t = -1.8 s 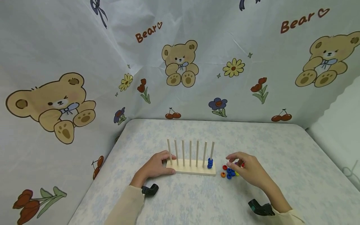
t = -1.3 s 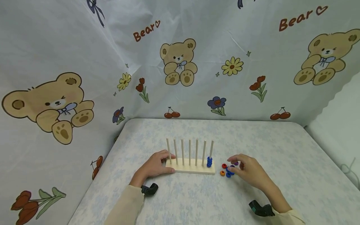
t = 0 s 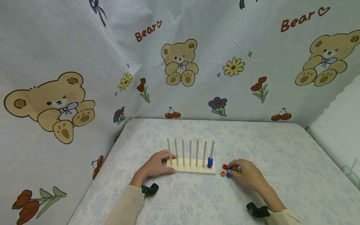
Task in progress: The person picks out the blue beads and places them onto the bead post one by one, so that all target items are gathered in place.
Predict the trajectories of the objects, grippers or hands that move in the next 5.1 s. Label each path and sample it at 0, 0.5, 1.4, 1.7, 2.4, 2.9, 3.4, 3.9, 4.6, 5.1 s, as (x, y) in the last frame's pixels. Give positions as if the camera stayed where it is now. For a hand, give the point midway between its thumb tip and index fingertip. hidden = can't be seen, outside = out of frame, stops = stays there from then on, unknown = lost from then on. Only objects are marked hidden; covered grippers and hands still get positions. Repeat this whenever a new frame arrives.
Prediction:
blue bead: (229, 169) (230, 168) (230, 169) (230, 169) (229, 169) (229, 168) (229, 165) (227, 163) (226, 158) (227, 151)
right hand: (230, 171) (230, 171) (229, 171) (230, 171) (229, 171) (230, 170) (230, 167) (228, 164) (227, 159) (228, 153)

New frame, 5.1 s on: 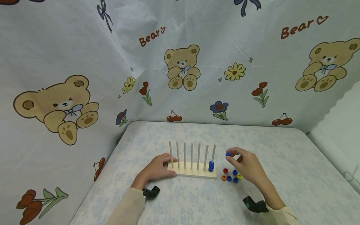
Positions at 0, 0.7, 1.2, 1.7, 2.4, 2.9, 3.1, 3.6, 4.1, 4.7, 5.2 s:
blue bead: (228, 154) (227, 147) (222, 141) (219, 140) (220, 139) (218, 139) (218, 140) (217, 141) (215, 142) stops
right hand: (229, 156) (228, 148) (223, 142) (220, 140) (222, 139) (220, 139) (220, 140) (218, 141) (217, 142) stops

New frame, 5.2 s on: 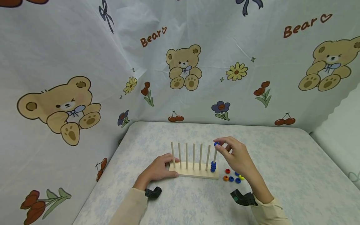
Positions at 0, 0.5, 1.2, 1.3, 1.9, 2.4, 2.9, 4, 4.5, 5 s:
blue bead: (217, 144) (216, 145) (214, 160) stops
right hand: (218, 145) (218, 146) (218, 145) (218, 146) (221, 144) (223, 143) (226, 142) (237, 144) (241, 150) (242, 157)

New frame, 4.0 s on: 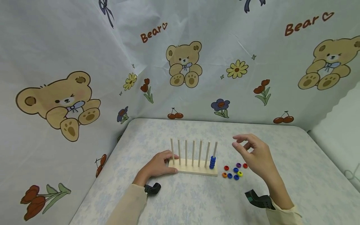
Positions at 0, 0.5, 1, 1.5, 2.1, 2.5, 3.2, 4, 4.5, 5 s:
right hand: (237, 142) (241, 148) (242, 154) (240, 162) (237, 167) (236, 169) (237, 170) (237, 171) (237, 170) (237, 167)

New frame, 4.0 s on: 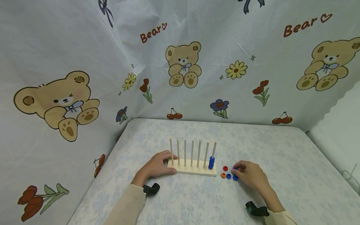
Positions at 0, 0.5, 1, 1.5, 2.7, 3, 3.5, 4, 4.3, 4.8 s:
blue bead: (235, 168) (235, 167) (235, 165) (236, 165) (241, 149) (241, 146) (237, 143) (233, 139) (230, 139) (226, 139)
right hand: (235, 171) (236, 170) (236, 168) (236, 167) (242, 151) (242, 147) (239, 143) (234, 141) (231, 140) (228, 140)

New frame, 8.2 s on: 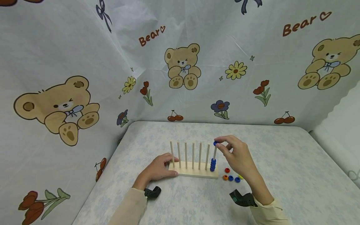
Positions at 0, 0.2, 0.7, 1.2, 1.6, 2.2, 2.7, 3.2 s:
blue bead: (216, 143) (216, 144) (216, 145) (216, 145) (214, 157) stops
right hand: (219, 144) (219, 144) (219, 145) (219, 145) (220, 145) (220, 145) (226, 142) (231, 145)

